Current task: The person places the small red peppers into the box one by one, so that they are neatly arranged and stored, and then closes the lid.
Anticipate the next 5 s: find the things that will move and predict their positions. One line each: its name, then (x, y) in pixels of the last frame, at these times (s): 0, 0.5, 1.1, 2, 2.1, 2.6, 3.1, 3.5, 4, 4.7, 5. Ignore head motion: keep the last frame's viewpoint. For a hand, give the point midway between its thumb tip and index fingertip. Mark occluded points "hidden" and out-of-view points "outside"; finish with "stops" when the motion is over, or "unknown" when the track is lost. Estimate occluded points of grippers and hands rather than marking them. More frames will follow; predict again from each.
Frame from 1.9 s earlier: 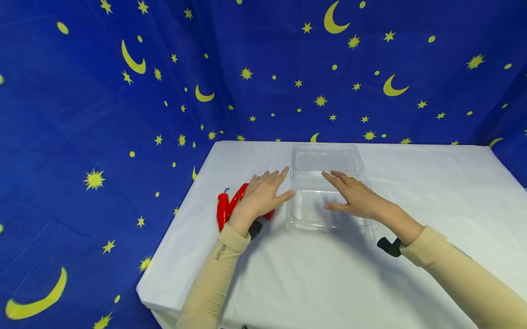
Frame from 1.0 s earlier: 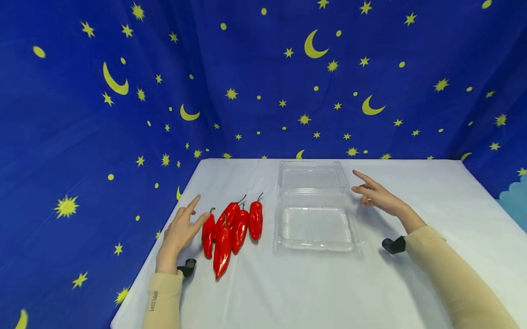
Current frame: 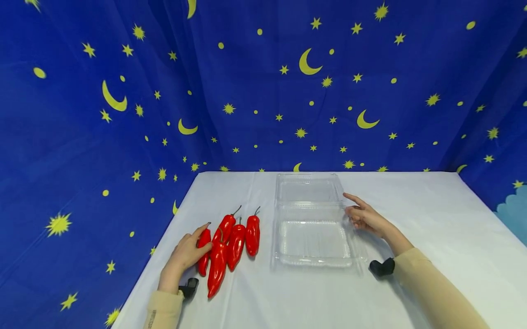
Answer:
red pepper: (204, 249) (199, 243) (215, 197) (298, 214) (302, 220) (310, 238) (312, 247) stops
left hand: (207, 235) (200, 230) (216, 181) (307, 208) (311, 215) (320, 236) (322, 248) (323, 251) (323, 250) (315, 224) (286, 198)

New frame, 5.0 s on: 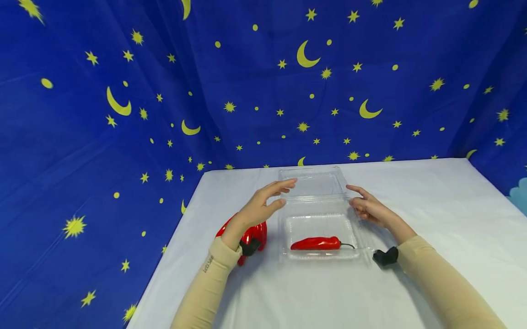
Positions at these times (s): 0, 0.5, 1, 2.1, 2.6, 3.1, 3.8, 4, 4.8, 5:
red pepper: (226, 228) (226, 228) (226, 228) (231, 226) (228, 223) (221, 211) (227, 188) (236, 182) (297, 187) (305, 196)
left hand: (289, 192) (242, 190) (224, 196) (237, 222) (231, 215) (224, 203) (230, 181) (240, 174) (304, 183) (311, 194)

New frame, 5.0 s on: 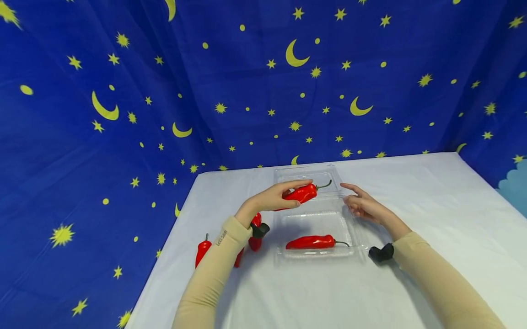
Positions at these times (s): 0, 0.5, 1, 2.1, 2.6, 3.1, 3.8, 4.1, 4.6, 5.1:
red pepper: (297, 196) (306, 212) (310, 227) stops
red pepper: (202, 255) (202, 255) (202, 255) (202, 255) (202, 255) (202, 255) (202, 255) (202, 255) (196, 272) (186, 267)
left hand: (304, 194) (314, 213) (319, 228) (313, 222) (257, 176) (209, 199) (203, 236) (206, 246) (203, 251) (194, 242)

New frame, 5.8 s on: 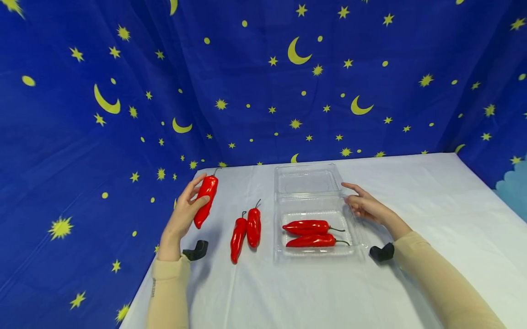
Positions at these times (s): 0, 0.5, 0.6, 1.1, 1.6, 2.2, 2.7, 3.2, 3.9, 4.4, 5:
red pepper: (205, 200) (253, 188) (266, 189) (297, 194) (304, 206) (309, 212) stops
left hand: (205, 185) (254, 176) (268, 179) (303, 189) (310, 204) (316, 213) (316, 213) (315, 213) (289, 183) (240, 181) (223, 200)

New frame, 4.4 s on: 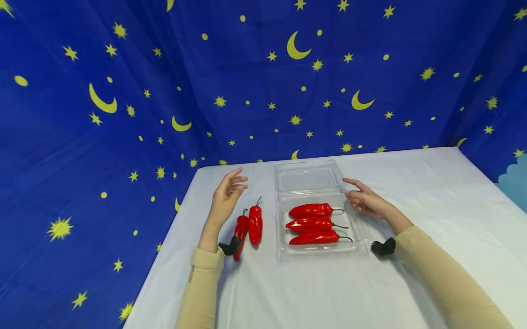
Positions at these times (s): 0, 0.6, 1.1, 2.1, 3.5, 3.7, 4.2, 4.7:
red pepper: (240, 236) (240, 236) (240, 236) (239, 233) (291, 188) (303, 195) (312, 210) (313, 218)
left hand: (241, 178) (224, 198) (237, 219) (239, 218) (289, 178) (303, 188) (314, 207) (317, 219)

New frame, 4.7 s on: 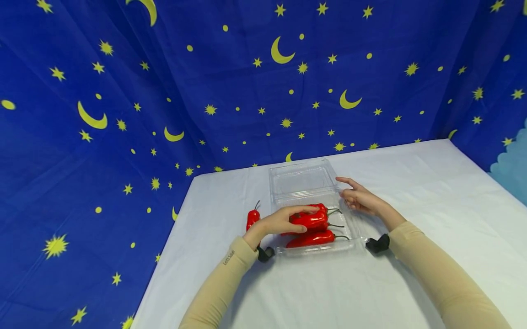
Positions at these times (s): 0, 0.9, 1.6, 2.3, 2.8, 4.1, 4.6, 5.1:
red pepper: (252, 223) (252, 223) (252, 223) (252, 223) (252, 223) (250, 225) (240, 201) (256, 187)
left hand: (311, 220) (313, 228) (293, 206) (244, 195) (246, 211) (247, 215) (237, 190) (254, 176)

